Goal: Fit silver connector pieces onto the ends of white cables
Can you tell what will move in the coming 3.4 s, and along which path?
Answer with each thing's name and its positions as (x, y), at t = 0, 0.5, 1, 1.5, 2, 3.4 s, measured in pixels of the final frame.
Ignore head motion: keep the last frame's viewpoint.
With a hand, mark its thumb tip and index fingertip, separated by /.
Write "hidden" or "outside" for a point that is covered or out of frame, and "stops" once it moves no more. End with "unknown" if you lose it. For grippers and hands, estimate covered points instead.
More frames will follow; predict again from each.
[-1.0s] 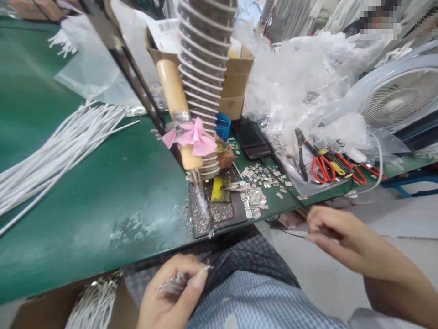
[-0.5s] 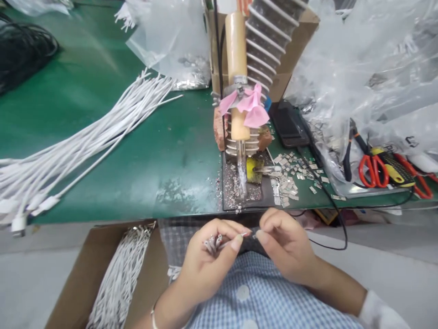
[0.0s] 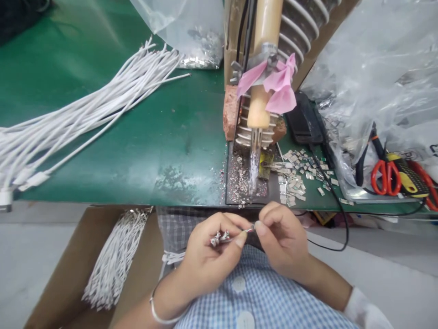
bunch of white cables: (221, 239) (224, 239) (218, 234) (218, 216) (218, 211) (216, 215)
small silver connector piece: (255, 227) (255, 226) (254, 223) (255, 207) (255, 201) (253, 201)
left hand: (242, 234)/(242, 245) (244, 236)/(246, 243) (242, 228)/(241, 238) (245, 211)/(242, 222) (245, 206)/(242, 215) (242, 206)/(242, 217)
right hand: (258, 224)/(265, 233) (259, 225)/(267, 234) (280, 230)/(265, 227) (267, 223)/(265, 226) (268, 216)/(268, 223) (262, 218)/(261, 223)

